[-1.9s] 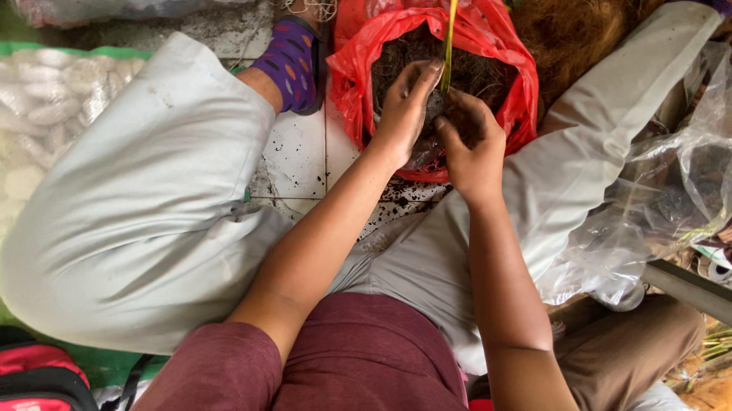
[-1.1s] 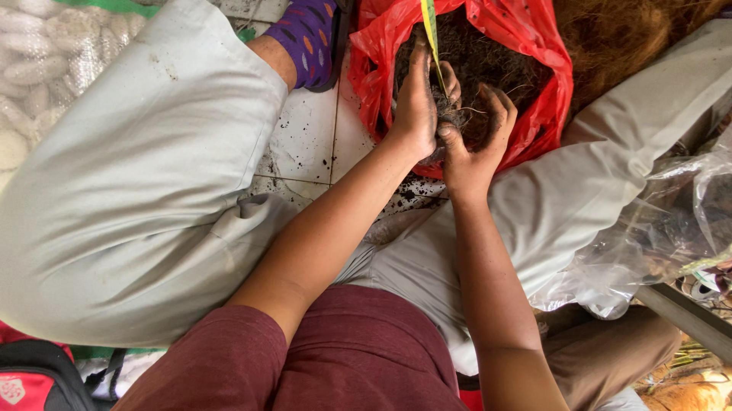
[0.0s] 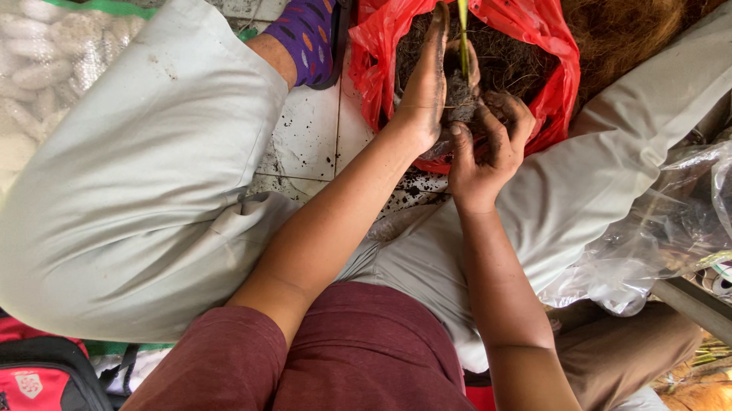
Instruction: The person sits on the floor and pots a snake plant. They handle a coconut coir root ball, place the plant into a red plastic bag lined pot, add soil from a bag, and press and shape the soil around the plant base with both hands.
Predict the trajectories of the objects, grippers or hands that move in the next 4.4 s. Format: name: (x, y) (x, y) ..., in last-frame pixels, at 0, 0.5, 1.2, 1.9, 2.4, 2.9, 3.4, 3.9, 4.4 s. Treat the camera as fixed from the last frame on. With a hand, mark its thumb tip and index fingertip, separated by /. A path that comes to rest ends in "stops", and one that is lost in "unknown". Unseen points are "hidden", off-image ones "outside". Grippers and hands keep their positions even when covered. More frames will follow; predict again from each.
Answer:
snake plant with soil root ball: (460, 91) (483, 76) (446, 85) (435, 76) (417, 73) (418, 87) (407, 82) (418, 48) (434, 49)
left hand: (432, 21)/(466, 63) (477, 49)/(473, 55) (462, 44)/(466, 54) (441, 32)/(455, 41) (417, 22)/(421, 42) (418, 40)/(424, 57) (395, 26)/(408, 39) (406, 9)/outside (416, 19)/(434, 8)
right hand: (453, 126)/(478, 107) (467, 120)/(486, 109) (470, 133)/(465, 112) (520, 99)/(516, 90) (483, 89)/(482, 83) (467, 82)/(476, 64) (434, 110)/(452, 63) (434, 124)/(442, 77) (470, 72)/(480, 46)

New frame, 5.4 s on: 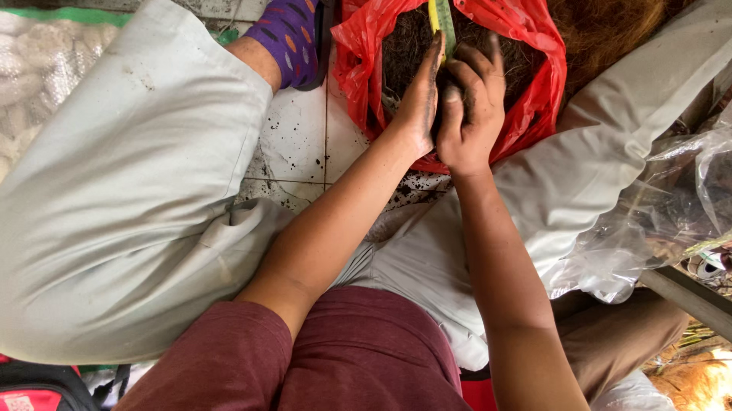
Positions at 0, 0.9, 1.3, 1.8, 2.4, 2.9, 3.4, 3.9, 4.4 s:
snake plant with soil root ball: (446, 75) (465, 69) (445, 65) (453, 85) (456, 87) (465, 97) (464, 101) (490, 90) (483, 96)
left hand: (432, 38)/(469, 37) (485, 52)/(494, 50) (458, 48)/(466, 43) (476, 71)/(474, 58) (479, 84)/(475, 73) (487, 100)/(474, 68) (478, 98)/(468, 45) (488, 105)/(453, 45) (495, 119)/(479, 52)
right hand: (452, 90)/(451, 65) (499, 71)/(547, 18) (543, 67)/(573, 34) (477, 98)/(526, 59) (478, 101)/(519, 75) (528, 77)/(486, 44) (483, 82)/(464, 76) (524, 77)/(489, 56) (505, 83)/(488, 70)

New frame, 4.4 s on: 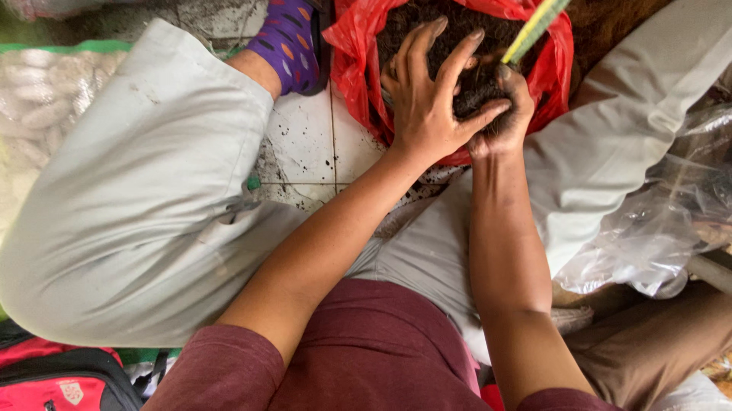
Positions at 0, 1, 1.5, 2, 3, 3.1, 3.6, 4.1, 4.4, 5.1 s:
snake plant with soil root ball: (486, 82) (474, 90) (488, 94) (489, 81) (493, 70) (499, 77) (505, 80) (520, 83) (512, 88) (508, 92)
left hand: (502, 105)/(474, 37) (470, 100)/(410, 30) (496, 103)/(450, 25) (487, 98)/(428, 24) (478, 95)/(425, 32) (485, 103)/(428, 31) (490, 109)/(445, 32) (496, 112)/(456, 37) (487, 112)/(447, 40) (498, 121)/(459, 45)
right hand: (510, 67)/(491, 55) (497, 70)/(477, 63) (511, 70)/(501, 66) (536, 57)/(496, 37) (533, 53)/(494, 35) (544, 58)/(490, 41) (523, 58)/(495, 45) (549, 58)/(527, 42) (532, 56)/(514, 56) (538, 60)/(516, 63)

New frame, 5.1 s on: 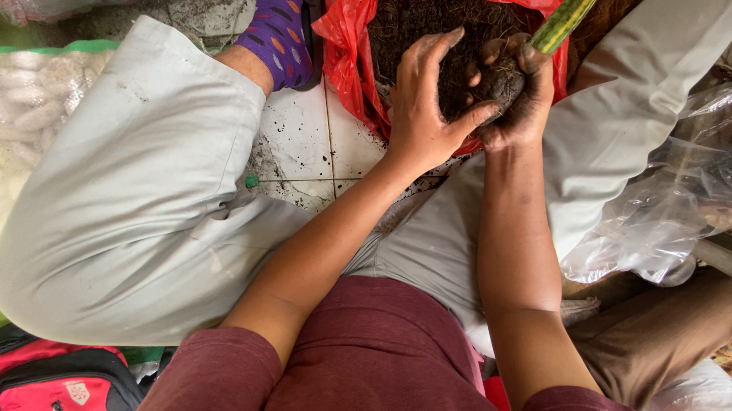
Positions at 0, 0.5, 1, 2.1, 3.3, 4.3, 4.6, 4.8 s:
snake plant with soil root ball: (504, 80) (496, 71) (491, 83) (464, 82) (481, 73) (477, 54) (494, 53) (501, 49)
left hand: (495, 109)/(452, 33) (482, 96)/(438, 30) (488, 111)/(448, 37) (477, 99)/(434, 36) (484, 96)/(429, 15) (462, 84)/outside (470, 62)/(443, 5) (490, 64)/outside
right hand: (534, 45)/(512, 50) (538, 40)/(503, 23) (510, 54)/(497, 59) (470, 68)/(465, 59) (510, 52)/(482, 43) (514, 27)/outside (506, 32)/(491, 26) (521, 22)/(501, 19)

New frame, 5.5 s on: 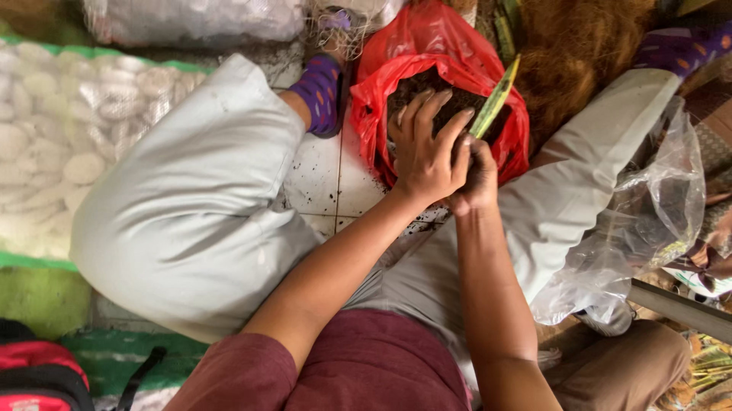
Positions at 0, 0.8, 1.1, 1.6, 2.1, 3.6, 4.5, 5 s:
snake plant with soil root ball: (469, 148) (452, 133) (454, 147) (445, 161) (454, 105) (465, 158) (460, 152) (456, 150)
left hand: (469, 137)/(466, 107) (434, 131)/(417, 96) (443, 140)/(428, 109) (437, 147)/(448, 128) (389, 90)/(376, 64) (457, 143)/(439, 94) (452, 151)/(434, 113) (452, 153)/(433, 110)
right hand: (477, 137)/(460, 135) (469, 125)/(450, 118) (462, 129)/(449, 129) (450, 142)/(442, 142) (469, 92)/(464, 82) (490, 143)/(466, 139) (477, 144)/(470, 121) (473, 153)/(464, 119)

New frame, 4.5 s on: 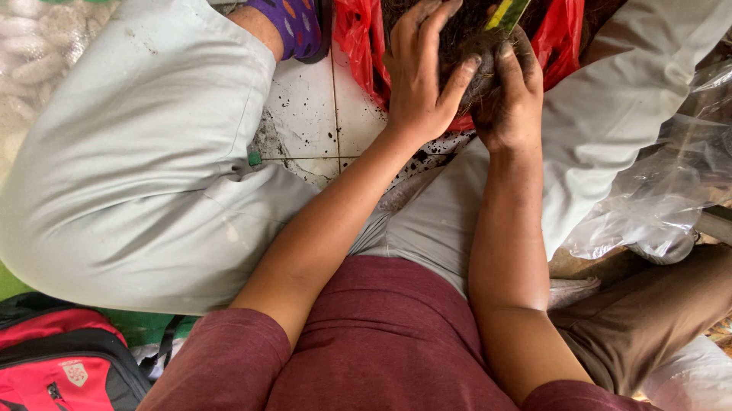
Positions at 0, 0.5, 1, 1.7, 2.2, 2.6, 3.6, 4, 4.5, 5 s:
snake plant with soil root ball: (480, 59) (476, 57) (487, 81) (482, 66) (478, 88) (490, 63) (517, 39) (528, 27) (512, 53) (492, 73)
left hand: (470, 59)/(444, 7) (469, 63)/(442, 3) (491, 98)/(467, 26) (464, 69)/outside (486, 89)/outside (475, 54)/outside (485, 27)/outside (506, 36)/outside (511, 47)/outside (485, 68)/(465, 3)
right hand: (503, 45)/(495, 11) (498, 57)/(487, 9) (522, 50)/(498, 55) (513, 48)/(490, 29) (504, 58)/(489, 62) (517, 26)/(503, 28) (548, 4)/outside (575, 1)/outside (548, 26)/(530, 18) (512, 43)/(496, 46)

